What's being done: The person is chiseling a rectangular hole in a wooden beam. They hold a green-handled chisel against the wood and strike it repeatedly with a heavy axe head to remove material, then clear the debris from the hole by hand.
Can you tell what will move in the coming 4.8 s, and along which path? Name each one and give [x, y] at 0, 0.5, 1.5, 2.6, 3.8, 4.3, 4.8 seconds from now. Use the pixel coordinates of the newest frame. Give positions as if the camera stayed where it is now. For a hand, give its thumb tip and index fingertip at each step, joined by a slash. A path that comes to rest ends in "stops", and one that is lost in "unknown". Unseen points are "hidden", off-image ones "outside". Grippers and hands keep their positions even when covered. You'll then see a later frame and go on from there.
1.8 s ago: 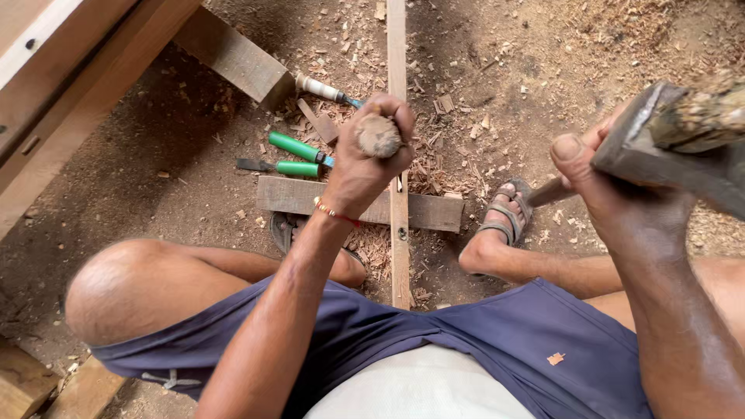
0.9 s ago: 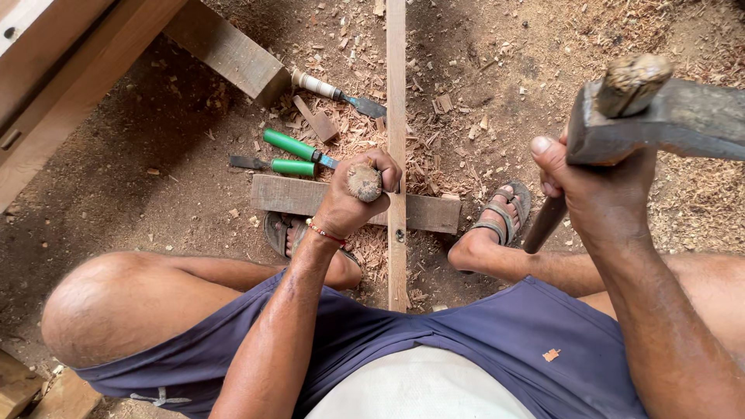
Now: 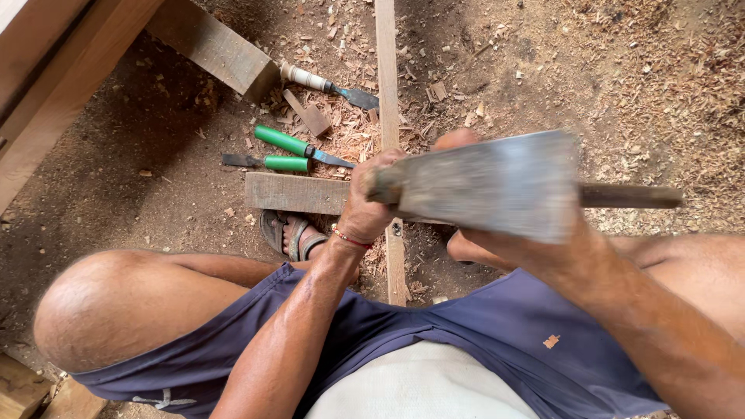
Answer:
adze-like axe with wooden handle: [506, 189] [496, 183] [547, 151] [533, 155] [494, 180] [560, 148] [555, 152]
teal-handled chisel with wooden butt: hidden hidden [386, 162] [387, 179] [384, 170] [371, 163] [374, 167]
left hand: [418, 195]/[415, 173] [431, 186]/[426, 169] [407, 172]/[408, 161] [411, 195]/[407, 179] [411, 181]/[408, 163] [403, 170]/[396, 157] [399, 180]/[394, 168]
right hand: [449, 203]/[449, 178] [443, 183]/[463, 183] [491, 184]/[501, 156] [479, 191]/[492, 169] [458, 177]/[455, 147] [481, 173]/[503, 147] [480, 184]/[495, 165]

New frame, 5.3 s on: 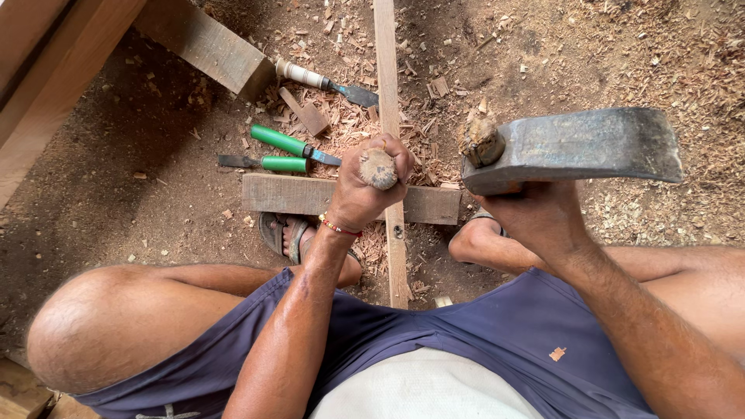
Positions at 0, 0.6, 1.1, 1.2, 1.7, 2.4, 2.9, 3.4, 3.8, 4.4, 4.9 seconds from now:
adze-like axe with wooden handle: [547, 154] [496, 181] [499, 199] [477, 189] [530, 165] [522, 178] [529, 178] [527, 151] [520, 160] [517, 158] [516, 153]
teal-handled chisel with wooden butt: [380, 171] hidden hidden hidden [409, 148] [311, 126] stops
green-handled narrow chisel: [302, 149] [302, 149] [302, 149] [302, 149] [302, 149] [302, 149] [314, 125] [348, 84] [346, 204] [328, 137] [350, 132]
left hand: [407, 182]/[400, 174] [435, 192]/[424, 170] [429, 191]/[425, 163] [430, 194]/[421, 162] [437, 152]/[426, 137] [312, 130]/[298, 123] [300, 139]/[263, 147] [359, 110]/[344, 106] [399, 192]/[377, 185] [391, 131]/[378, 136] [399, 137]/[381, 133]
right hand: [475, 192]/[490, 172] [457, 193]/[448, 162] [443, 216]/[440, 188] [449, 190]/[447, 175] [482, 162]/[486, 151] [479, 170]/[479, 162] [485, 169]/[483, 163] [485, 152]/[482, 146] [476, 161]/[474, 154] [476, 158]/[472, 152] [474, 154]/[471, 149]

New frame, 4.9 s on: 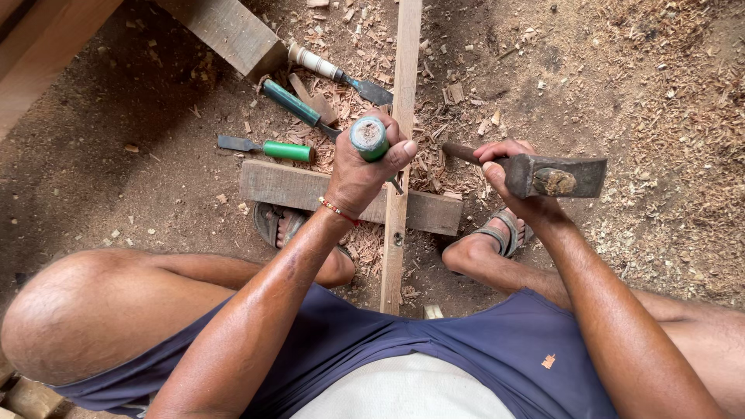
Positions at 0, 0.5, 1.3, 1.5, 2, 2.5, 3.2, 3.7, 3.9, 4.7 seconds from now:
adze-like axe with wooden handle: [530, 173] [533, 186] [528, 219] [521, 186] [606, 164] [592, 169] [571, 195] [520, 214] [499, 200] [537, 182]
green-handled narrow chisel: [377, 154] [406, 199] [387, 211] [383, 182] [377, 128] [379, 148] [387, 156] [407, 159] [408, 166] [415, 231]
left hand: [415, 148]/[396, 141] [431, 212]/[442, 192] [422, 212]/[439, 193] [434, 185]/[445, 150] [435, 141]/[412, 137] [431, 169]/[411, 162] [433, 182]/[418, 170] [436, 195]/[429, 174] [438, 198]/[436, 176] [430, 166]/[408, 157]
right hand: [486, 170]/[483, 164] [473, 165]/[483, 163] [471, 198]/[478, 182] [474, 201]/[484, 178] [522, 168]/[543, 160] [501, 183]/[520, 199] [474, 202]/[495, 163] [442, 217]/[472, 165] [457, 210]/[471, 176] [483, 186]/[484, 179]

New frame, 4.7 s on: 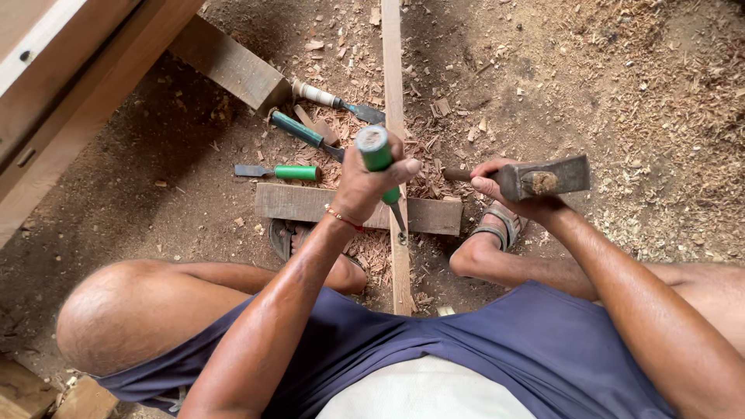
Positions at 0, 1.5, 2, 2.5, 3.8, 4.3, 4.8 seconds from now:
adze-like axe with wooden handle: [524, 179] [519, 179] [485, 200] [536, 173] [529, 163] [544, 150] [564, 169]
green-handled narrow chisel: [383, 175] [376, 174] [395, 163] [410, 154] [378, 171] [379, 181] [413, 201]
left hand: [418, 167]/[398, 162] [397, 189]/[387, 172] [434, 197]/[428, 184] [426, 139]/[423, 146] [407, 165]/[390, 161] [403, 185]/[391, 171] [429, 197]/[429, 184]
right hand: [474, 187]/[475, 182] [469, 193]/[470, 183] [477, 211]/[473, 200] [469, 175]/[476, 163] [474, 172]/[479, 166] [476, 151]/[490, 153] [486, 174]/[501, 148]

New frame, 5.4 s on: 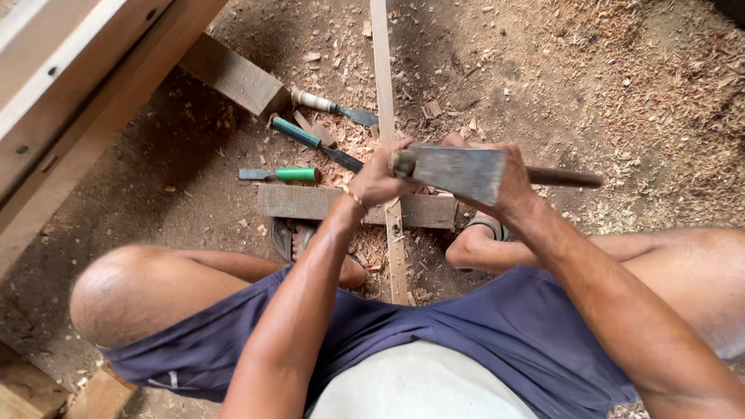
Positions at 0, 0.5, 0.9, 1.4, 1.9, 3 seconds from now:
adze-like axe with wooden handle: [477, 172] [540, 189] [528, 172] [523, 164] [533, 157] [538, 142]
green-handled narrow chisel: [391, 145] [386, 121] [387, 128] [356, 128] [365, 135] [381, 135]
left hand: [427, 185]/[428, 156] [405, 96]/[389, 90] [399, 86]/[383, 94] [371, 95]/[353, 98] [414, 153]/[382, 125] [167, 218]/[160, 189]
right hand: [443, 162]/[451, 157] [491, 185]/[484, 163] [509, 165]/[494, 166] [512, 163]/[504, 160] [514, 160]/[504, 153] [588, 95]/[586, 97]

